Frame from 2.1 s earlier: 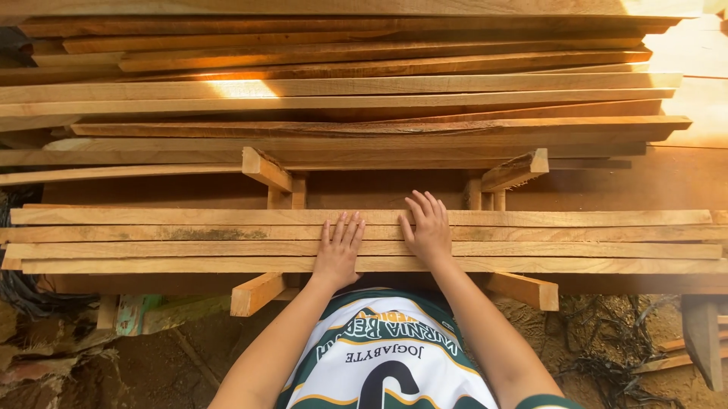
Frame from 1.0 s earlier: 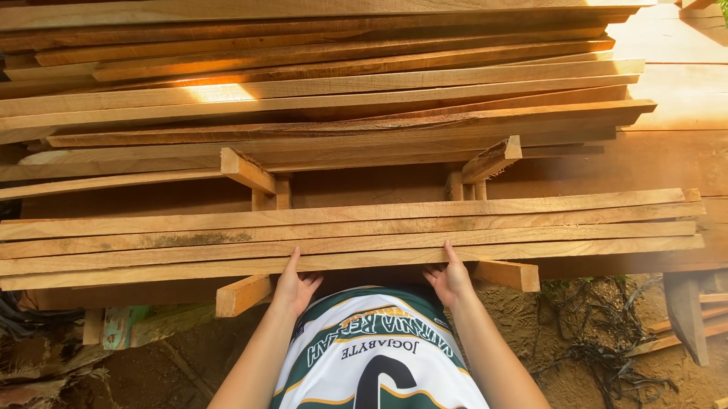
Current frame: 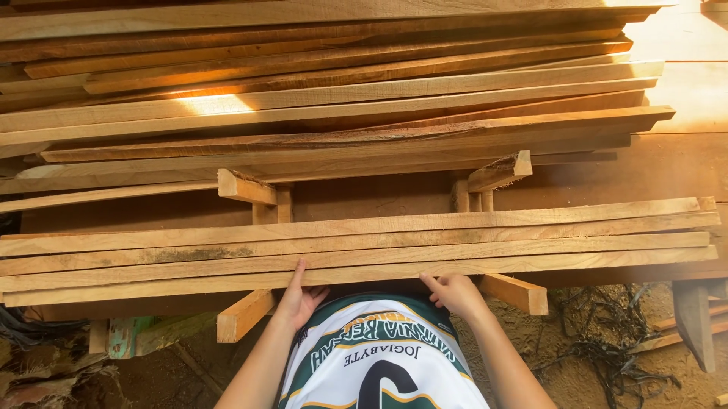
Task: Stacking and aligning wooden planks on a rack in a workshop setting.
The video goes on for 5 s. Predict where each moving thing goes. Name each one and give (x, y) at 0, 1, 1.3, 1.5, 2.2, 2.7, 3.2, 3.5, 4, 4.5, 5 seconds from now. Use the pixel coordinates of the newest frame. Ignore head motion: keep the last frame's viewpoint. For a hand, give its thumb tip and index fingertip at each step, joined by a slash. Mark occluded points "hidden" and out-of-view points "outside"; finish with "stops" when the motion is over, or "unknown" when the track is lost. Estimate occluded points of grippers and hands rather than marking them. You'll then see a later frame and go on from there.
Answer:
left hand: (301, 252)/(311, 264) (302, 254)/(305, 266) (301, 248)/(306, 263) (301, 249)/(306, 265) (351, 220)/(347, 207) (351, 200)/(342, 216) (354, 222)/(350, 210) (355, 231)/(349, 211) (360, 231)/(349, 211) (365, 287)/(358, 223) (354, 284)/(358, 225)
right hand: (422, 278)/(431, 298) (350, 216)/(380, 222) (340, 219)/(375, 218) (338, 222)/(376, 218) (360, 225)/(361, 208) (377, 202)/(399, 215) (380, 203)/(399, 212) (380, 206)/(400, 215) (382, 206)/(399, 211) (375, 276)/(385, 220) (392, 283)/(384, 226)

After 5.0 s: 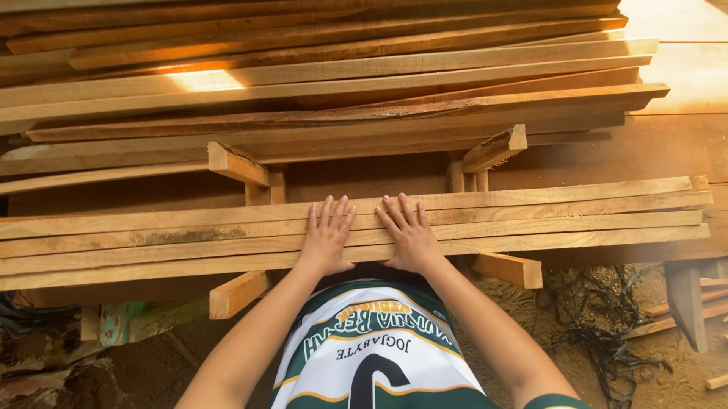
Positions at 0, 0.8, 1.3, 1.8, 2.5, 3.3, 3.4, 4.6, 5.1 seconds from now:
long pale wooden plank: (353, 254) (354, 257) (354, 258) (355, 252) (352, 232) stops
left hand: (349, 267)/(352, 208) (288, 235)/(299, 253) (293, 242)/(302, 252) (303, 248)/(308, 251) (300, 250)/(307, 269) (297, 257)/(302, 257) (297, 253)/(302, 253) (325, 243)/(322, 195) (351, 226)/(323, 192)
right hand: (386, 266)/(378, 209) (442, 234)/(438, 248) (445, 235)/(435, 238) (450, 238)/(450, 250) (458, 246)/(453, 256) (452, 234)/(442, 250) (449, 230)/(441, 246) (376, 244)/(402, 188) (406, 239)/(405, 197)

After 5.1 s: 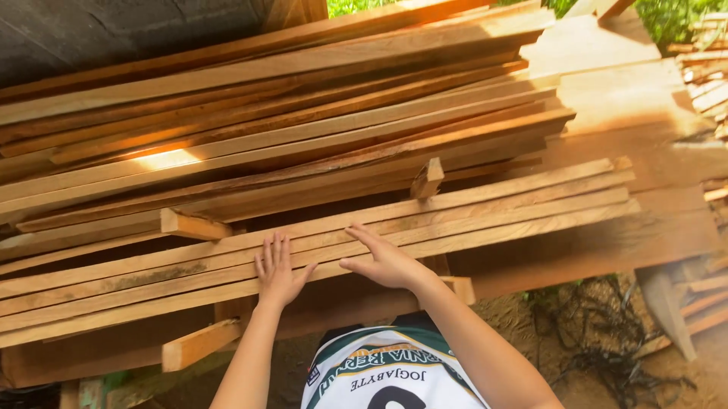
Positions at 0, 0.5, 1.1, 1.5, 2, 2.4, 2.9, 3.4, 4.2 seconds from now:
long pale wooden plank: (301, 229) (301, 229) (301, 229) (301, 229) (301, 229) (301, 229) (301, 229) (301, 229) (334, 212)
long pale wooden plank: (318, 272) (318, 272) (318, 272) (318, 272) (318, 272) (318, 272) (474, 209) (442, 212) (440, 213)
left hand: (315, 265)/(287, 237) (423, 235)/(378, 209) (419, 233)/(373, 206) (417, 236)/(373, 210) (499, 214)/(471, 181) (540, 225)/(512, 177) (527, 232)/(509, 184) (508, 238)/(496, 191) (507, 237)/(490, 189)
right hand: (345, 265)/(346, 229) (459, 235)/(474, 201) (454, 233)/(469, 200) (460, 240)/(473, 201) (576, 204)/(594, 183) (593, 179)/(606, 174) (586, 171)/(595, 170) (556, 182)/(566, 177) (554, 175)/(551, 174)

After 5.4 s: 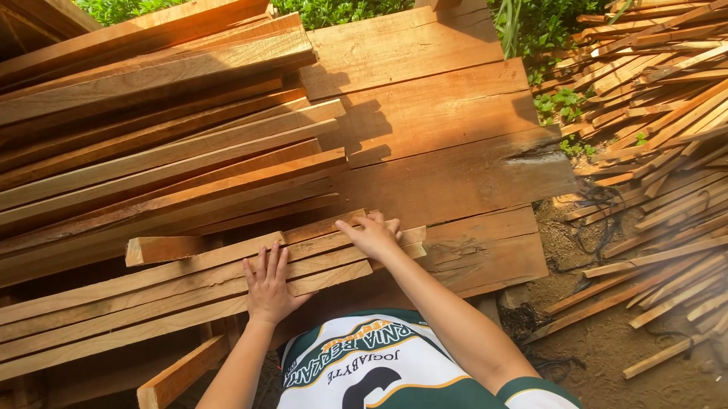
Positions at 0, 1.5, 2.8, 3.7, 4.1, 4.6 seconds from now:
long wooden plank with dark stain: (127, 304) (106, 307) stops
orange-brown wooden plank: (398, 254) (398, 254) (398, 254) (390, 255) (387, 256) (368, 263)
left hand: (313, 292)/(287, 249) (303, 298)/(284, 251) (330, 287)/(308, 240) (331, 286)/(306, 241) (330, 283)/(308, 239) (326, 289)/(313, 241)
right hand: (334, 219)/(354, 220) (363, 233)/(362, 230) (408, 229)/(414, 218) (375, 245)/(379, 239) (402, 261)/(418, 246) (399, 242)/(400, 242)

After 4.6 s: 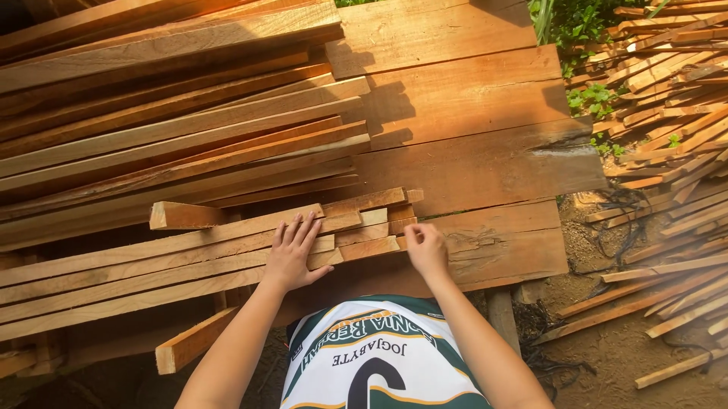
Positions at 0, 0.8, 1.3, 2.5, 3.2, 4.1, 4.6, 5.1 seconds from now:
left hand: (330, 271)/(320, 222) (330, 256)/(318, 222) stops
right hand: (407, 229)/(408, 230) (404, 200)/(418, 192) (398, 207)/(412, 199) (394, 202)/(394, 209) (404, 193)/(401, 200) (402, 231)/(417, 212) (406, 226)/(414, 205) (409, 226)/(414, 213)

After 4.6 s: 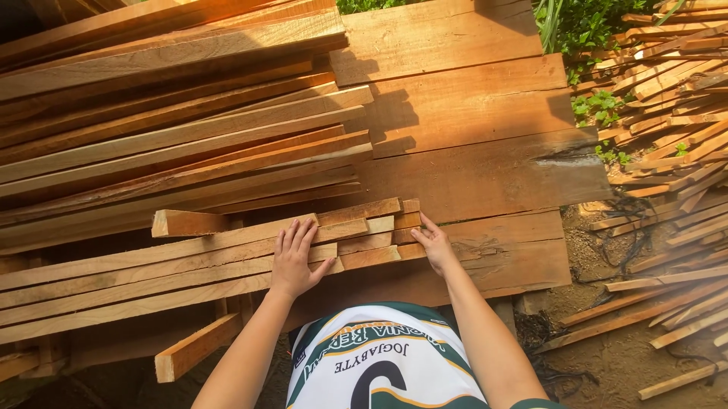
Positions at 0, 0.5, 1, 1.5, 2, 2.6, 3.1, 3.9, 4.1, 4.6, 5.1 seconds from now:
brown speckled wooden plank: (363, 211) (363, 211) (363, 211) (363, 211) (363, 211) (363, 211) (363, 211) (363, 210) (376, 209) (380, 209) (374, 210)
right hand: (412, 231)/(421, 209) (416, 231)/(421, 218) (414, 249)/(417, 235) (416, 247)/(416, 234) (418, 204)/(413, 209) (409, 195)/(407, 199) (414, 186)/(403, 202) (408, 213)/(397, 194) (420, 213)/(410, 193) (425, 177)/(410, 185) (411, 185)/(399, 195)

